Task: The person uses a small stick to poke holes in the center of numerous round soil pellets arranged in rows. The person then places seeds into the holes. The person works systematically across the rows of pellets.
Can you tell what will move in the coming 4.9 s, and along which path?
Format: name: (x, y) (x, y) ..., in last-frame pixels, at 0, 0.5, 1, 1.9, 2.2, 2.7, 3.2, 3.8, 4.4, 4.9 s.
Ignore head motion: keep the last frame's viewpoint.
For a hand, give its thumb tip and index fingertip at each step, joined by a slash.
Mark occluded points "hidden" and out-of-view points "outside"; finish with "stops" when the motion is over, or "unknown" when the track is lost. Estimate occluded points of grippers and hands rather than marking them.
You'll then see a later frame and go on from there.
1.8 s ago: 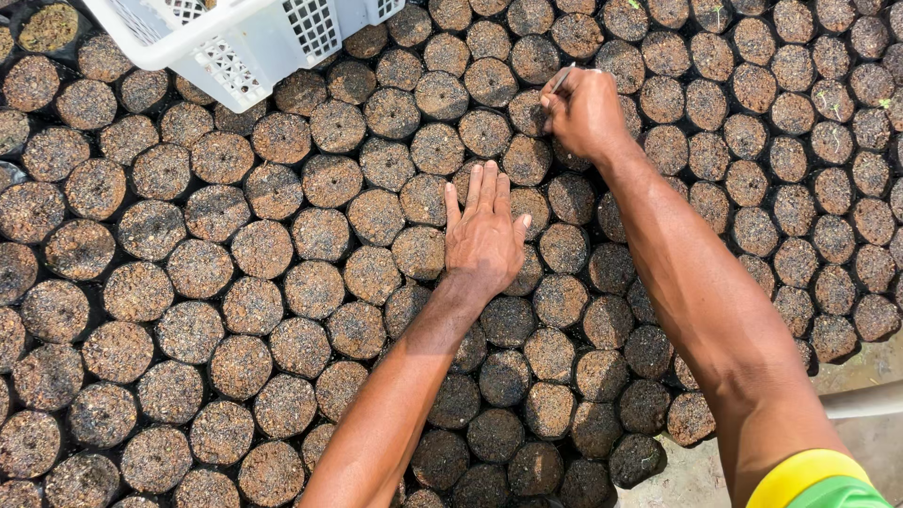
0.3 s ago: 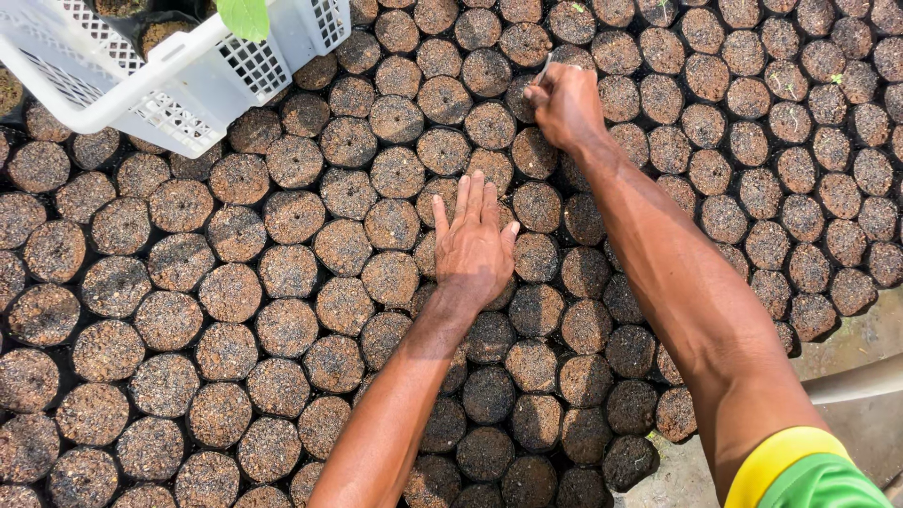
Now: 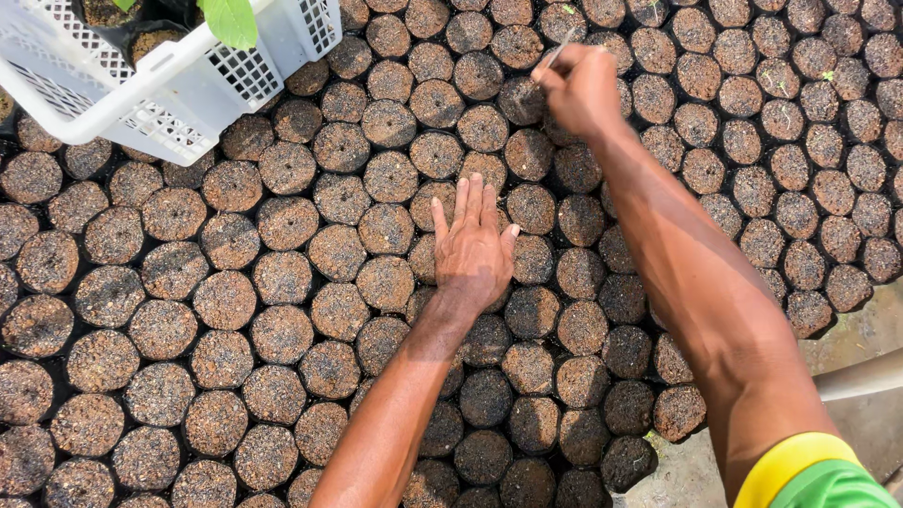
small thin wooden stick: (556, 52) (597, 29) (577, 53) (179, 217) (49, 281) (68, 283) (70, 286) (125, 253) (147, 267) (187, 237)
left hand: (514, 227)/(483, 184) (519, 228)/(491, 188) (502, 234)/(471, 190) (249, 307)/(191, 294) (173, 355)/(105, 351) (172, 355)/(105, 352) (186, 347)/(122, 340) (227, 324)/(169, 310) (236, 323)/(181, 310) (266, 313)/(213, 293)
right hand: (538, 71)/(542, 75) (580, 46)/(577, 52) (562, 67)/(575, 68) (174, 239)/(174, 242) (49, 298)/(57, 298) (73, 296)/(75, 294) (77, 304)/(78, 293) (129, 274)/(135, 277) (144, 286)/(160, 271) (185, 260)/(193, 259)

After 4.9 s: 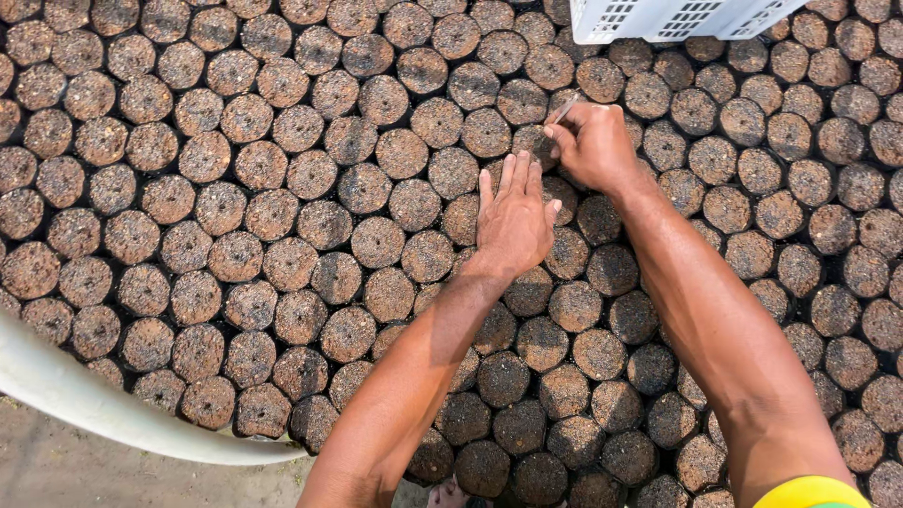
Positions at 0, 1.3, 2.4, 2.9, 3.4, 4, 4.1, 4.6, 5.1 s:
small thin wooden stick: (563, 111) (618, 137) (673, 146) (665, 163) (650, 168) (727, 177) (723, 176) (696, 188) (764, 192)
left hand: (554, 204)/(531, 163) (592, 219)/(571, 176) (616, 231)/(600, 189) (624, 237)/(605, 193) (629, 238)/(612, 195) (665, 254)/(653, 206) (664, 254)/(653, 206) (661, 256)/(649, 208) (674, 258)/(661, 213)
right hand: (546, 126)/(550, 129) (603, 147)/(603, 152) (653, 154)/(652, 159) (650, 173)/(648, 173) (633, 178)/(644, 178) (702, 182)/(700, 187) (697, 184)/(696, 189) (682, 195)/(682, 189) (738, 197)/(736, 192)

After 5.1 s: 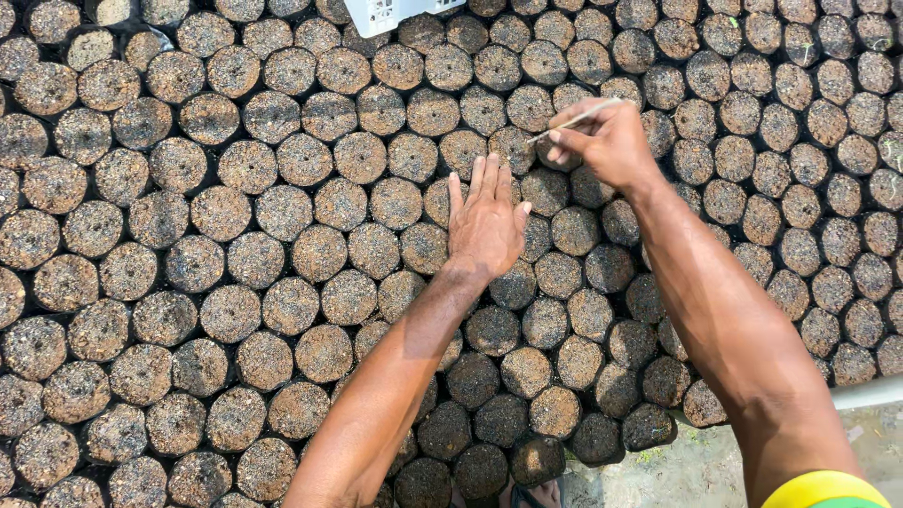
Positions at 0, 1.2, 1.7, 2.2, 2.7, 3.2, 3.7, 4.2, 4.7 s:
small thin wooden stick: (571, 121) (574, 124) (574, 135) (640, 120) (630, 128) (625, 137) (696, 116) (664, 140) (751, 113)
left hand: (525, 205)/(500, 168) (539, 205)/(516, 167) (545, 206)/(522, 164) (579, 214)/(559, 173) (595, 215)/(578, 173) (604, 215)/(586, 172) (626, 214)/(608, 172) (630, 217)/(615, 173) (648, 219)/(633, 175)
right hand: (555, 132)/(551, 128) (564, 142)/(564, 142) (562, 148)/(569, 146) (626, 133)/(626, 135) (617, 140)/(617, 139) (612, 146)/(613, 141) (678, 132)/(678, 134) (657, 144)/(661, 150) (725, 123)/(729, 132)

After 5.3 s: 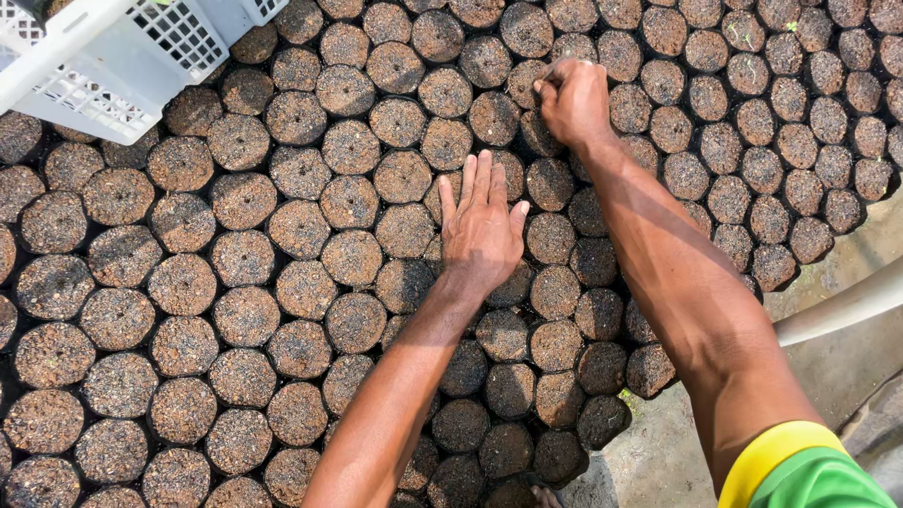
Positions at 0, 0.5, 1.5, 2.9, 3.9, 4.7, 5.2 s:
small thin wooden stick: (547, 75) (543, 66) (4, 329) outside (79, 321) (133, 289) (146, 301)
left hand: (524, 204)/(491, 164) (480, 214)/(448, 173) (95, 408)/(25, 416) (95, 406)/(30, 409) (127, 392)/(62, 392) (169, 371)/(111, 361) (187, 365)/(125, 350)
right hand: (551, 75)/(542, 82) (536, 74)/(538, 76) (9, 354)/(15, 353) outside (87, 331)/(99, 322) (144, 308)/(144, 308) (148, 318)/(161, 304)

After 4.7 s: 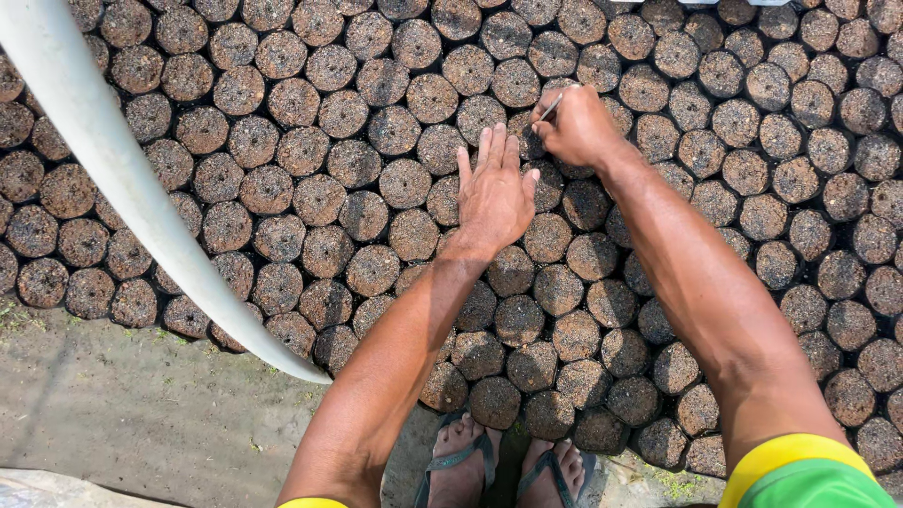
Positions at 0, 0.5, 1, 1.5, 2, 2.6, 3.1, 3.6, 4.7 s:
small thin wooden stick: (549, 109) (540, 123) (609, 131) (587, 149) (625, 137) (642, 165) (634, 164) (706, 174) (760, 190)
left hand: (533, 173)/(509, 137) (546, 180)/(522, 138) (565, 189)/(544, 150) (567, 194)/(548, 155) (585, 201)/(567, 162) (614, 212)/(598, 174) (620, 216)/(603, 176) (649, 232)/(635, 189) (683, 247)/(675, 201)
right hand: (539, 126)/(537, 125) (530, 133)/(541, 132) (595, 146)/(593, 146) (585, 159)/(578, 160) (606, 149)/(606, 146) (635, 176)/(628, 179) (621, 173)/(630, 174) (685, 186)/(684, 186) (732, 198)/(734, 201)

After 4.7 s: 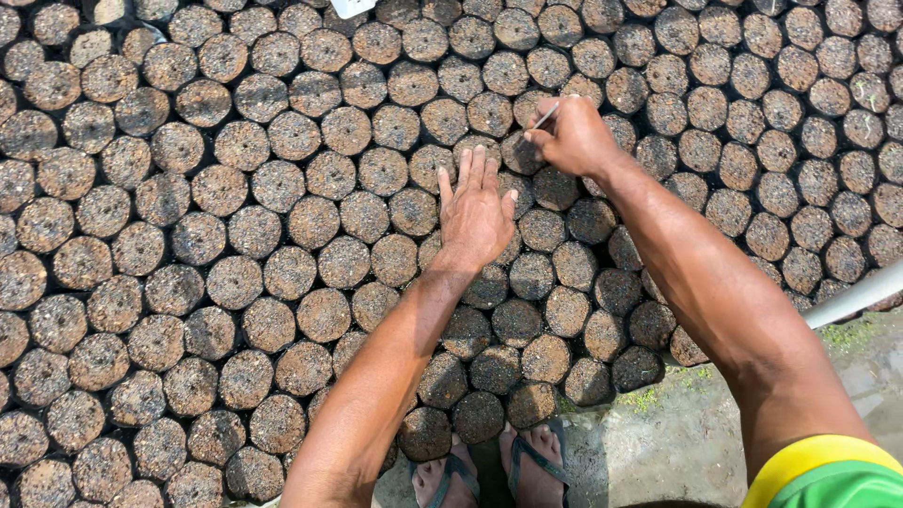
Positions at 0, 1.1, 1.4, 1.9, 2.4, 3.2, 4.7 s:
small thin wooden stick: (543, 119) (548, 130) (612, 116) (602, 129) (610, 128) (652, 138) (699, 119)
left hand: (513, 195)/(488, 158) (540, 194)/(518, 161) (567, 197)/(547, 161) (579, 196)/(558, 161) (592, 198)/(574, 162) (627, 201)/(610, 165) (642, 207)/(625, 171)
right hand: (528, 135)/(531, 136) (533, 143)/(543, 142) (594, 129)/(594, 131) (590, 139)/(592, 141) (593, 137)/(597, 139) (641, 144)/(640, 144) (696, 126)/(697, 136)

